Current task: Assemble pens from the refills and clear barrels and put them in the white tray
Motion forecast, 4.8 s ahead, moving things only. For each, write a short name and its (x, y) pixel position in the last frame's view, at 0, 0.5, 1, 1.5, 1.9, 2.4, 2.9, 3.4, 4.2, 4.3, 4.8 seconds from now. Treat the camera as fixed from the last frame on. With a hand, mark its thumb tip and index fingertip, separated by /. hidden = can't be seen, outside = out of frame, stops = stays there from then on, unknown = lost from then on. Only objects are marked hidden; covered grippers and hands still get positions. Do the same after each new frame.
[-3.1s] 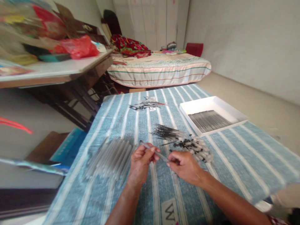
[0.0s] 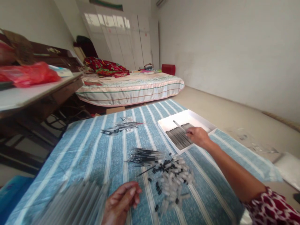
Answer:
clear pen barrel: (181, 128) (191, 127) (193, 128) hidden hidden hidden hidden hidden hidden hidden hidden
black pen refill: (146, 171) (146, 171) (146, 171) (146, 171) (146, 171) (146, 171) (146, 171) (146, 171) (146, 171) (145, 178) (144, 176)
left hand: (136, 189)/(138, 185) (138, 186)/(139, 185) (139, 189)/(140, 187) (128, 192)/(130, 193) (103, 203)/(104, 207) (109, 200)/(112, 200) (115, 193)/(119, 193) (133, 191)/(136, 186) (127, 191)/(131, 182) (127, 191)/(131, 183) (131, 194)/(135, 186)
right hand: (187, 135)/(187, 137) (195, 133)/(195, 132) (195, 132)/(196, 133) (193, 136)/(195, 139) (171, 166)/(173, 170) (164, 171)/(168, 177) (165, 183)/(170, 186) (160, 187)/(164, 190) (153, 177)/(156, 177) (153, 174)/(156, 176) (154, 170)/(155, 171)

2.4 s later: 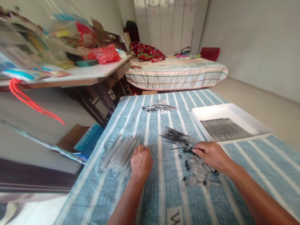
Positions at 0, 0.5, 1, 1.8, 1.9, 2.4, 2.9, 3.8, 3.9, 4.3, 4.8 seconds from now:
clear pen barrel: hidden hidden (163, 152) (160, 152) (160, 152) (163, 153) (165, 158) (160, 154) (162, 154) (168, 157) (169, 162)
black pen refill: (177, 148) (177, 148) (177, 148) (177, 148) (175, 149) (176, 146) (172, 154) hidden hidden hidden hidden
left hand: (147, 153)/(148, 154) (152, 150)/(153, 151) (168, 153)/(169, 152) (163, 151)/(165, 147) (163, 151)/(164, 147) (166, 154)/(168, 151) (171, 160)/(174, 156) (164, 154)/(168, 148) (165, 155)/(169, 149) (171, 161)/(175, 155) (175, 165)/(176, 164)
right hand: (194, 149)/(196, 156) (192, 160)/(195, 164) (188, 161)/(189, 164) (181, 151)/(183, 153) (182, 149)/(183, 152) (185, 145)/(185, 147) (181, 150)/(180, 152) (182, 157)/(184, 161) (182, 156)/(183, 160) (179, 155)/(178, 155) (178, 158)/(176, 162)

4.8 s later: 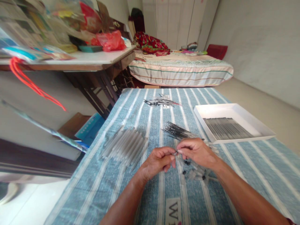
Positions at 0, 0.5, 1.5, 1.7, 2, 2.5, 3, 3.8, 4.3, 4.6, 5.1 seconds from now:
clear pen barrel: (171, 154) (170, 155) (171, 157) (171, 156) (171, 157) (171, 157) (171, 156) (170, 153) (171, 153) (161, 147) (159, 145)
black pen end cap: (177, 151) (175, 153) (177, 154) hidden hidden hidden hidden hidden hidden (162, 133) (149, 135)
left hand: (176, 157)/(177, 157) (176, 158)/(176, 161) (176, 160)/(177, 164) (176, 160)/(176, 163) (176, 160)/(176, 163) (177, 161)/(177, 163) (177, 160)/(176, 161) (173, 158)/(172, 156) (172, 159)/(169, 161) (168, 149)/(162, 152) (165, 145)/(163, 144)
right hand: (179, 151)/(177, 154) (178, 153)/(176, 157) (179, 157)/(178, 156) (177, 154)/(184, 162) (177, 154)/(184, 163) (177, 154)/(185, 163) (178, 154)/(181, 158) (175, 146)/(181, 153) (177, 144)/(183, 151) (182, 158)/(185, 160) (182, 162)/(184, 163)

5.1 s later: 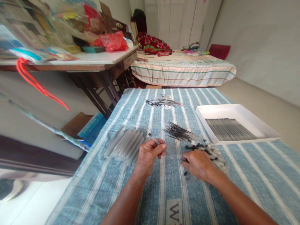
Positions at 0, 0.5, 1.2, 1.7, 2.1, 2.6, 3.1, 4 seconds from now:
clear pen barrel: (160, 146) (161, 145) (161, 146) (163, 148) (164, 149) (161, 147) (161, 144) (238, 117)
black pen end cap: (150, 135) (150, 135) (150, 135) (149, 135) (150, 135) (146, 136) (146, 135) (231, 109)
left hand: (166, 145)/(164, 144) (165, 144)/(165, 145) (165, 144)/(165, 145) (165, 144)/(164, 146) (165, 144)/(165, 146) (162, 142)/(161, 144) (163, 141)/(163, 144) (154, 139)/(150, 138)
right hand: (183, 162)/(185, 164) (190, 162)/(191, 167) (185, 158)/(185, 158) (179, 162)/(181, 165) (177, 161)/(179, 164) (174, 158)/(175, 162) (173, 154)/(175, 161) (244, 124)/(243, 125)

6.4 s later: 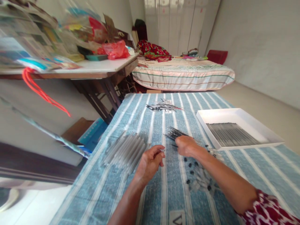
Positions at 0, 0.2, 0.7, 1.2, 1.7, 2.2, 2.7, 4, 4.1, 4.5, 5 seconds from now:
clear pen barrel: (160, 152) (160, 152) (163, 154) (164, 156) (162, 153) (161, 163) (162, 161) (171, 161) (172, 162) (175, 164) (176, 166)
black pen refill: (174, 146) (174, 147) (174, 149) (171, 152) (171, 140) (168, 144) hidden hidden hidden hidden hidden
black pen end cap: hidden hidden hidden hidden hidden hidden hidden hidden hidden (186, 158) (183, 164)
left hand: (163, 155)/(165, 150) (163, 155)/(167, 149) (167, 157)/(170, 152) (169, 159)/(172, 154) (166, 154)/(168, 148) (164, 155)/(166, 148) (165, 156)/(168, 149) (178, 165)/(179, 161) (178, 164)/(179, 161) (180, 167)/(181, 164) (181, 169)/(182, 166)
right hand: (180, 149)/(178, 149) (179, 150)/(177, 150) (184, 149)/(179, 147) (179, 151)/(176, 151) (188, 145)/(186, 144) (199, 155)/(199, 157) (204, 161)/(204, 164) (187, 160)/(187, 163) (188, 159)/(186, 159) (191, 164)/(192, 168) (185, 167)/(184, 167)

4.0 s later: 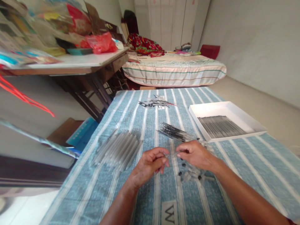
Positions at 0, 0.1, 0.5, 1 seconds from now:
clear pen barrel: (162, 157) (163, 157) (166, 159) (167, 161)
black pen end cap: hidden hidden (178, 152) (173, 159)
right hand: (178, 154)/(178, 158) (179, 154)/(177, 154) (182, 158)/(184, 161) (176, 161)/(175, 162)

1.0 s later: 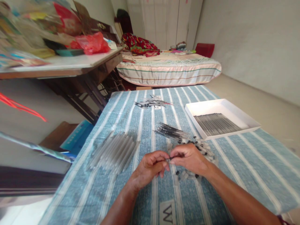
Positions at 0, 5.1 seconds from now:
clear pen barrel: (163, 161) (174, 156)
black pen end cap: (170, 159) (181, 156)
left hand: (168, 164)/(169, 161) (177, 162)/(173, 167)
right hand: (172, 161)/(171, 162) (181, 157)/(182, 159)

